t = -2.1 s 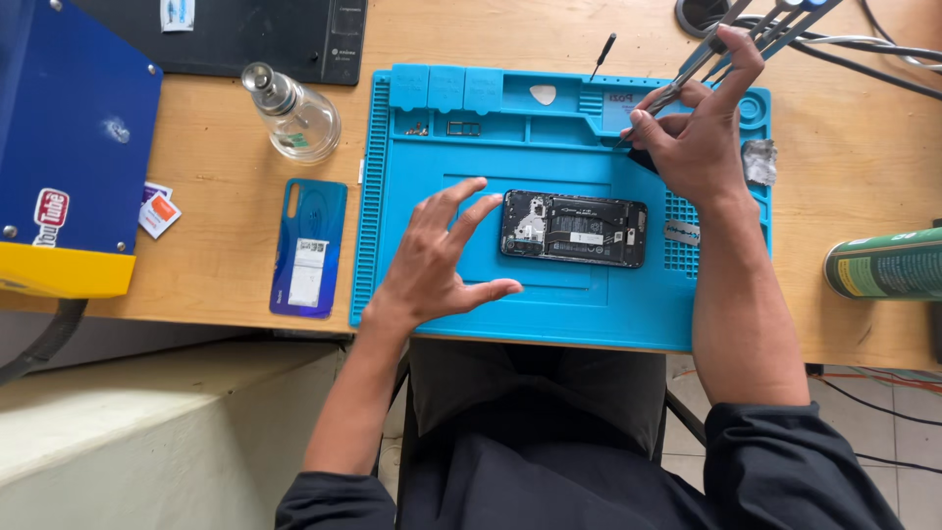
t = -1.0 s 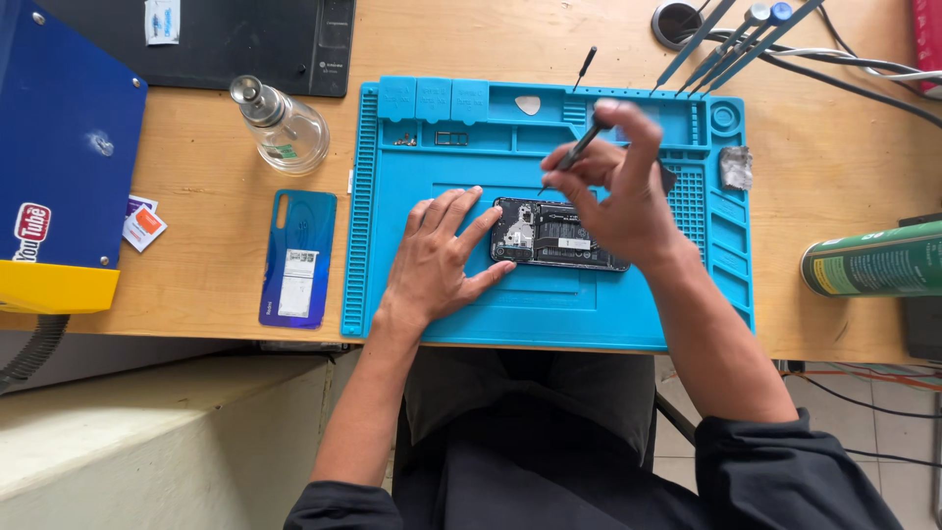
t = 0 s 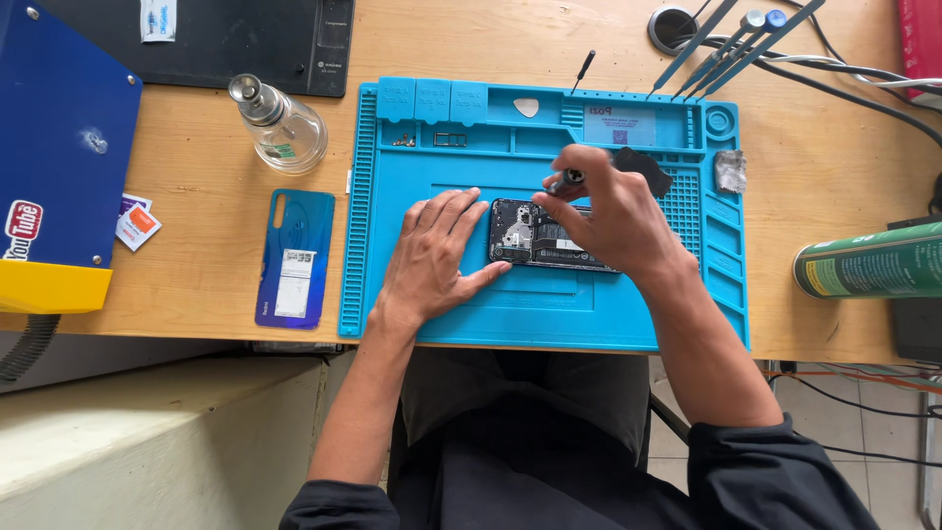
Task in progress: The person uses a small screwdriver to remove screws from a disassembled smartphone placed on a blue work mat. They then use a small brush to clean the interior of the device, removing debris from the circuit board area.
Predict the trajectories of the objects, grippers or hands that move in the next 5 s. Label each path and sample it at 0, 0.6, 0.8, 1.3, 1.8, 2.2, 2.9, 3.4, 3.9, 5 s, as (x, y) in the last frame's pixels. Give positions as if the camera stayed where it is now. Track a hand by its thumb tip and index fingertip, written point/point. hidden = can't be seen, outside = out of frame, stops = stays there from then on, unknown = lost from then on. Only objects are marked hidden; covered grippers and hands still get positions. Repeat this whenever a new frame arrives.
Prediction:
right hand: (540, 200)/(559, 161) (543, 174)/(565, 161) (543, 175)/(559, 159) (543, 167)/(556, 163) (539, 175)/(548, 167) (550, 184)/(553, 159) (522, 186)/(534, 170) (530, 189)/(533, 168) (534, 181)/(541, 153) (537, 189)/(552, 161)

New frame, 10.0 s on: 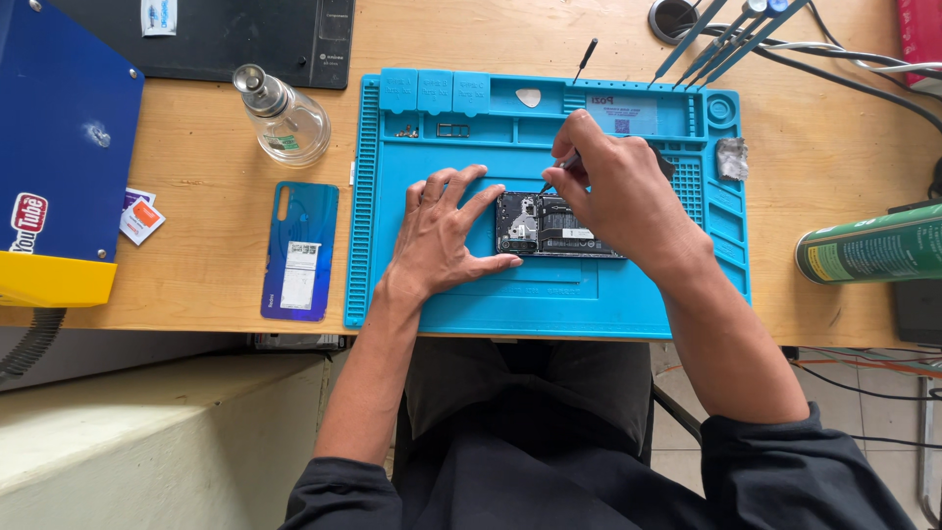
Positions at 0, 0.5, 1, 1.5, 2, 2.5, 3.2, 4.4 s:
small precision screwdriver with black cap: (567, 165) (572, 168) (580, 183) (603, 176) (615, 176) (582, 174) (565, 175) (544, 161)
left hand: (517, 261)/(502, 191) (517, 264)/(502, 191) (495, 216)/(491, 197) (484, 206)/(483, 203) (469, 199)/(478, 196) (465, 207)/(480, 192) (466, 208)/(481, 193) (524, 261)/(502, 190)
right hand: (552, 177)/(556, 152) (562, 183)/(573, 149) (562, 193)/(592, 167) (583, 184)/(639, 137) (598, 181)/(654, 134) (565, 182)/(600, 128) (553, 185)/(566, 128) (519, 172)/(518, 108)

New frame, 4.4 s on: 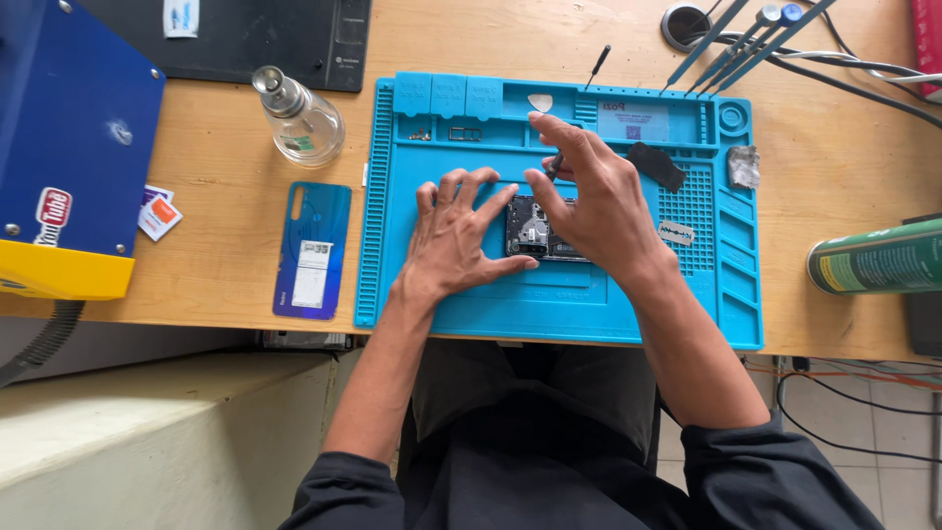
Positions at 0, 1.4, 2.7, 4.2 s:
right hand: (531, 176)/(531, 112) (539, 178)/(526, 125) (531, 179)/(537, 125) (523, 185)/(531, 142)

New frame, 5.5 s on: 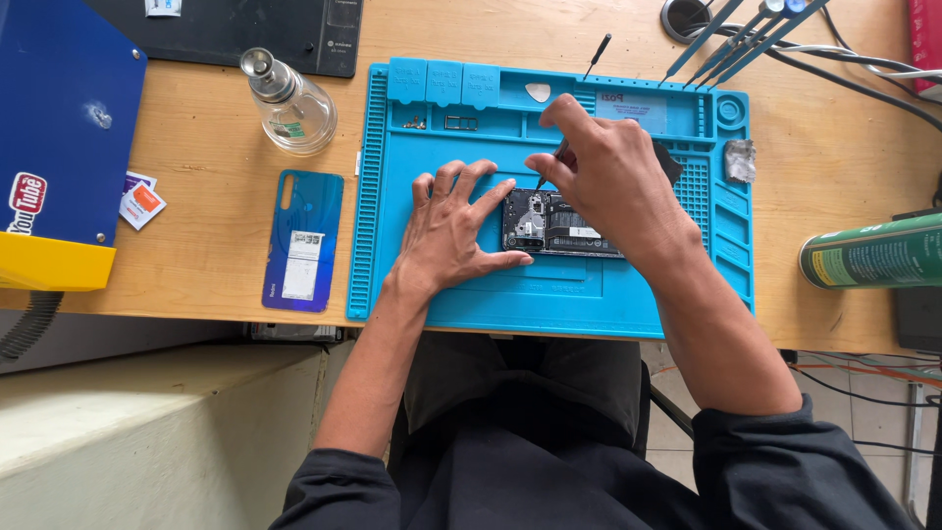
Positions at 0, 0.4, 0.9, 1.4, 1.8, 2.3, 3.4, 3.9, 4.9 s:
right hand: (539, 162)/(538, 125) (524, 163)/(532, 129) (519, 168)/(529, 136) (530, 168)/(541, 137) (544, 173)/(535, 142) (537, 171)/(541, 144) (541, 171)/(541, 145) (532, 169)/(549, 141) (544, 180)/(534, 150)

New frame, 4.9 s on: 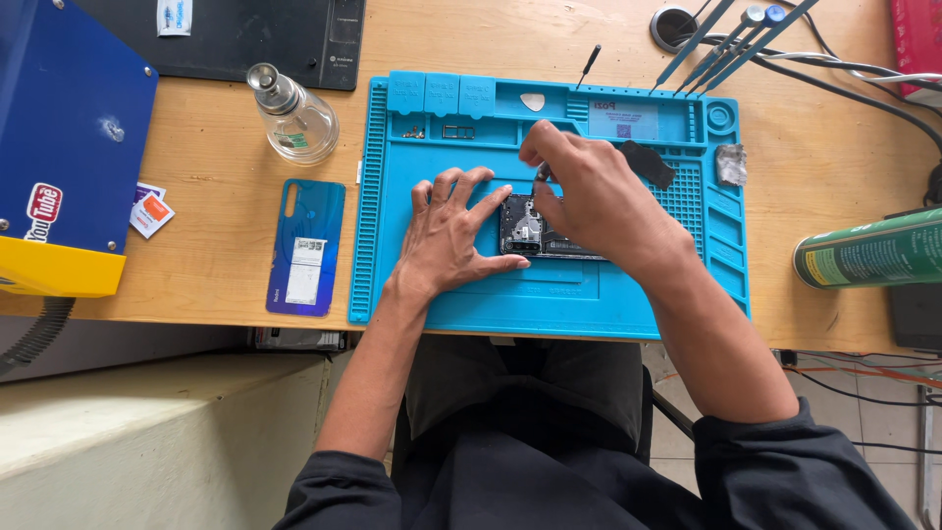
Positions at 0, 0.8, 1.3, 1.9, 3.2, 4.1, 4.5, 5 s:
small precision screwdriver with black cap: (543, 172) (549, 165) (546, 173) (548, 170) (579, 169) (576, 188) (591, 175) (566, 171)
left hand: (526, 264)/(507, 194) (526, 264)/(507, 192) (526, 264)/(507, 192) (526, 263)/(507, 193) (521, 245)/(501, 184) (496, 211)/(489, 212) (485, 204)/(486, 203) (520, 265)/(495, 186)
right hand: (538, 185)/(527, 156) (543, 176)/(537, 151) (533, 189)/(528, 164) (535, 186)/(527, 157) (559, 187)/(572, 150) (557, 196)/(586, 161) (566, 178)/(622, 131) (545, 175)/(581, 126)

